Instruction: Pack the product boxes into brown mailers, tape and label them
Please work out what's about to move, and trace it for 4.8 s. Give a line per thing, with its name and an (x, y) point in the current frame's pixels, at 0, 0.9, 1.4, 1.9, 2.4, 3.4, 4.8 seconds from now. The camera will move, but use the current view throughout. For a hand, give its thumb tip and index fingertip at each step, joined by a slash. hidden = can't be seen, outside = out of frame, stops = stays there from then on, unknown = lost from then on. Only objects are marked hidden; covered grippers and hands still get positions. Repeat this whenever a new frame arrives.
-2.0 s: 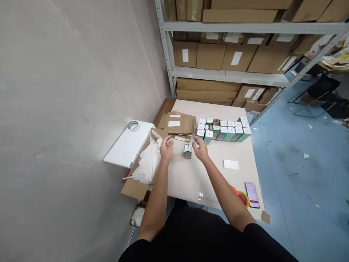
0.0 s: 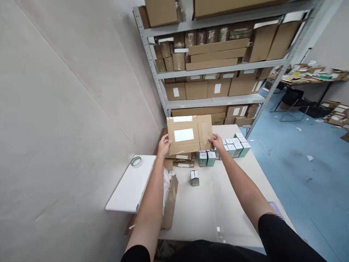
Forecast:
brown cardboard mailer box: (189, 134) (219, 185) (211, 203) (211, 205) (212, 204) (214, 204) (218, 203)
left hand: (171, 140)/(169, 135) (201, 191)/(192, 182) (195, 201)/(188, 191) (199, 201)/(194, 189) (202, 210)/(201, 196) (204, 208)/(198, 195) (211, 210)/(205, 197)
right hand: (208, 138)/(210, 134) (239, 191)/(240, 178) (229, 200)/(229, 184) (225, 196)/(228, 185) (224, 205)/(226, 195) (226, 211)/(229, 201) (245, 206)/(246, 193)

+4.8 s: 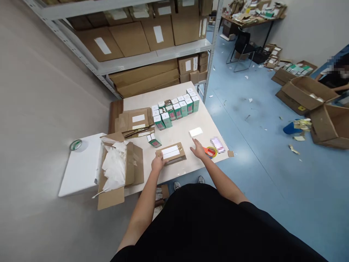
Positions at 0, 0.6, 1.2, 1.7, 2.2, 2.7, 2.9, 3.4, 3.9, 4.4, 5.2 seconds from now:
orange and blue tape dispenser: (210, 152) (208, 153) (209, 153) (194, 139) (179, 148) (177, 149) (177, 149) (174, 149) (173, 149) stops
left hand: (167, 161)/(162, 153) (170, 161)/(162, 154) (171, 171)/(164, 154) (170, 172)/(165, 153) (169, 170)/(165, 154) (166, 159)/(157, 147) (168, 159)/(160, 143) (159, 163)/(163, 149) (155, 153)/(156, 148) (145, 154)/(147, 154) (150, 155)/(152, 153)
right hand: (191, 148)/(192, 139) (205, 159)/(206, 154) (209, 159)/(209, 156) (195, 146)/(192, 144) (175, 156)/(175, 152) (175, 158)/(175, 152) (175, 158)/(174, 153) (174, 158)/(173, 153) (174, 158)/(172, 152) (173, 151)/(171, 148) (168, 147)/(170, 146)

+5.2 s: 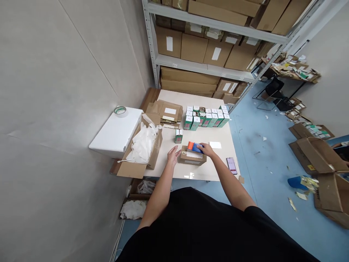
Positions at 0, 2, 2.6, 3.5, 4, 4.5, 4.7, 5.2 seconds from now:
orange and blue tape dispenser: (195, 148) (194, 150) (193, 151) (216, 153) (221, 156) (218, 157) (214, 156) (216, 158)
right hand: (197, 146)/(197, 146) (195, 148)/(196, 148) (194, 150)/(197, 148) (217, 153)/(222, 154) (222, 156)/(226, 156) (219, 157)/(223, 157) (214, 156)/(218, 156) (215, 158)/(217, 159)

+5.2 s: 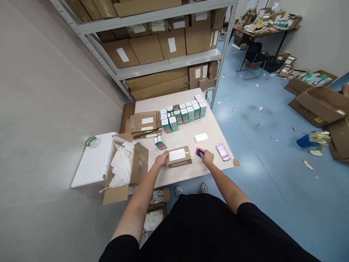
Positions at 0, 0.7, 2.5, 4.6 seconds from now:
orange and blue tape dispenser: (201, 153) (210, 157) stops
left hand: (166, 167)/(170, 153) (167, 167)/(170, 151) (169, 157)/(165, 152) (173, 162)/(166, 155)
right hand: (201, 153)/(204, 153) (189, 151)/(188, 154) (191, 148)/(191, 150) unknown

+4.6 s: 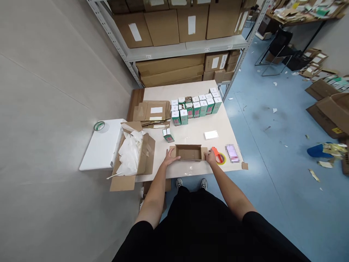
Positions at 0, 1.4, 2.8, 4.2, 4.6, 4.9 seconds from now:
brown cardboard mailer box: (189, 153) (188, 156) (188, 151) (176, 161) (169, 166) (168, 167)
left hand: (180, 157)/(174, 149) (182, 160)/(182, 159) (186, 161)/(184, 157) (175, 172)/(174, 171) (167, 179)/(166, 177) (166, 178)/(166, 176)

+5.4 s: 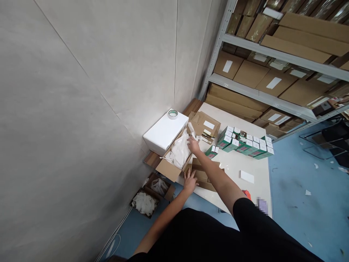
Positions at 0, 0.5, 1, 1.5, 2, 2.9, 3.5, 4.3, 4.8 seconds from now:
brown cardboard mailer box: (202, 176) (203, 175) (207, 174) (220, 178) (223, 179) (230, 181) stops
pair of green and white product boxes: (212, 152) (212, 152) (212, 152) (212, 152) (212, 152) (212, 152) (207, 149) (215, 146) (235, 168)
piece of white packing paper: (185, 146) (188, 143) (209, 150) (230, 172) (227, 178) stops
left hand: (198, 184)/(197, 183) (200, 185)/(199, 184) (205, 182)/(203, 182) (219, 186)/(217, 184) (220, 188)/(222, 185) (221, 164)/(220, 156) (210, 148)/(206, 143) (209, 141)/(205, 135) (226, 161)/(223, 156)
right hand: (189, 144)/(186, 140) (195, 141)/(193, 133) (220, 147)/(217, 141) (242, 180)/(237, 176) (233, 186)/(232, 180) (230, 171)/(232, 163) (213, 148)/(213, 147) (223, 148)/(225, 147) (249, 174)/(248, 170)

